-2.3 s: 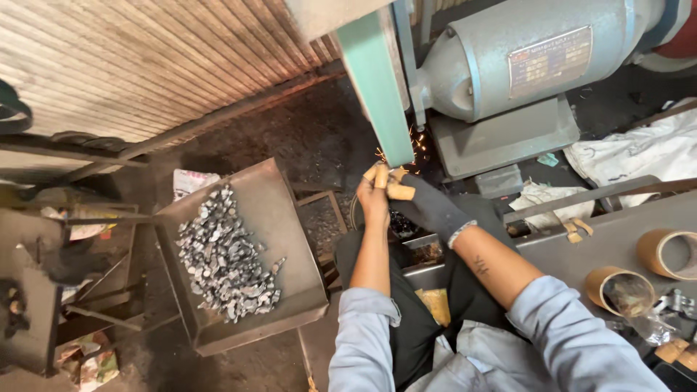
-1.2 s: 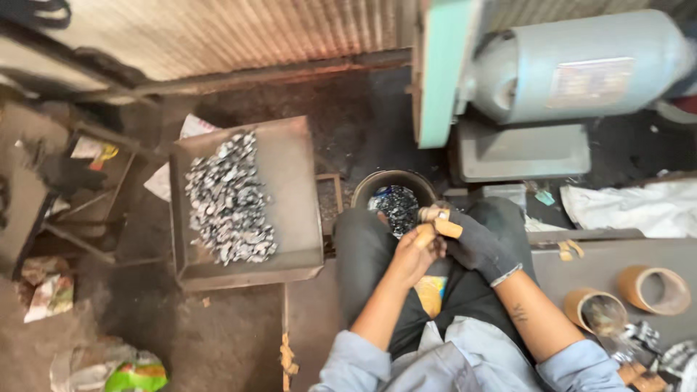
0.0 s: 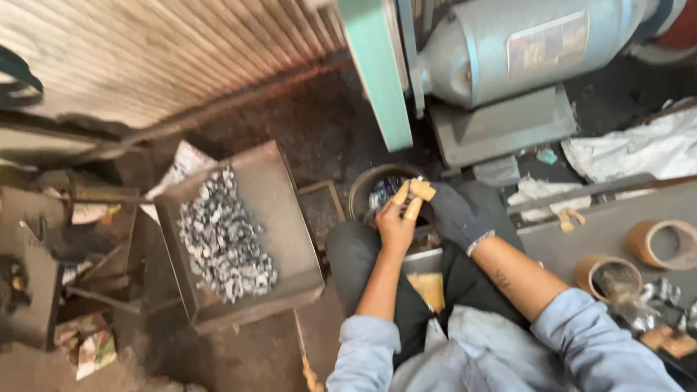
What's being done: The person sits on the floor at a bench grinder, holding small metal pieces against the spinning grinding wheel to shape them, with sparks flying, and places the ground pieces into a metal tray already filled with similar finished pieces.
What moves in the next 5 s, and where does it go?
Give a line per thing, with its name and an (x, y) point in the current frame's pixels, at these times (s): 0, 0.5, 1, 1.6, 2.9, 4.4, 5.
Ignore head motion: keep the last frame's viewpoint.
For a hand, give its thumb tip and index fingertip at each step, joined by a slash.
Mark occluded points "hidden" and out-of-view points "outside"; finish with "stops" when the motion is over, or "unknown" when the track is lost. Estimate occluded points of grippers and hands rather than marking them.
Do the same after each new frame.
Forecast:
small metal piece: (415, 182) (396, 180) (392, 159) (393, 161) hidden hidden hidden
small metal piece: hidden hidden hidden hidden (424, 208) (396, 173) (403, 163)
left hand: (406, 190)/(395, 174) (404, 185)/(400, 180) (421, 179)/(421, 179) (389, 164)/(389, 155) (422, 205)/(432, 204) (400, 182)/(396, 177) (420, 179)/(417, 174)
right hand: (412, 179)/(403, 181) (403, 193)/(397, 173) (400, 164)/(401, 170) (398, 168)/(390, 167) (425, 200)/(408, 201) (398, 192)/(390, 175) (398, 165)/(398, 167)

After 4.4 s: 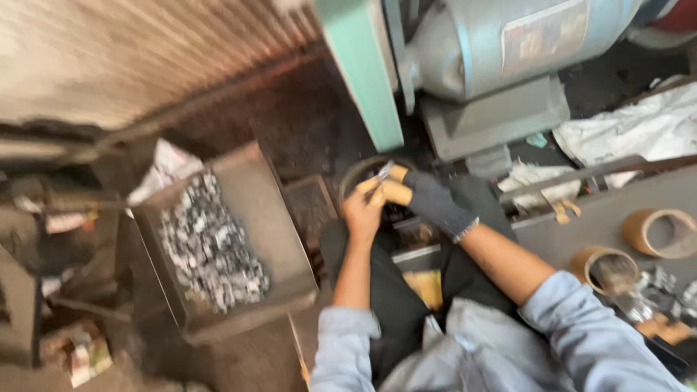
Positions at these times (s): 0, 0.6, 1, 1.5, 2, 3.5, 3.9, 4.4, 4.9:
small metal piece: (384, 171) (392, 159) (392, 164) (362, 167) hidden hidden hidden hidden hidden
small metal piece: hidden hidden hidden hidden hidden (397, 176) (410, 171) (377, 167) (391, 154)
left hand: (390, 178)/(385, 173) (410, 174)/(406, 169) (391, 162)/(394, 153) (343, 179)/(329, 170) (248, 213)/(243, 202) (403, 184)/(407, 184) (396, 186)/(381, 169) (381, 177)/(380, 167) (413, 170)/(413, 171)
right hand: (388, 192)/(378, 174) (386, 164)/(387, 164) (393, 167)/(383, 168) (375, 196)/(369, 168) (378, 237)/(379, 216) (384, 186)/(381, 172) (402, 182)/(398, 177) (377, 198)/(370, 173) (393, 161)/(396, 164)

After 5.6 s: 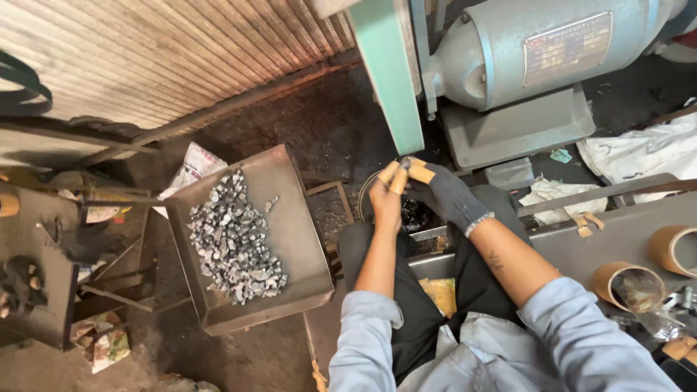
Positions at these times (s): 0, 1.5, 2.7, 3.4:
small metal piece: (271, 204) (425, 190) (398, 163) (409, 161)
left hand: (402, 166)/(399, 157) (433, 204)/(444, 203) (386, 175)/(387, 165) (430, 180)/(429, 178)
right hand: (407, 170)/(397, 168) (420, 193)/(414, 196) (393, 181)/(385, 172) (411, 163)/(414, 172)

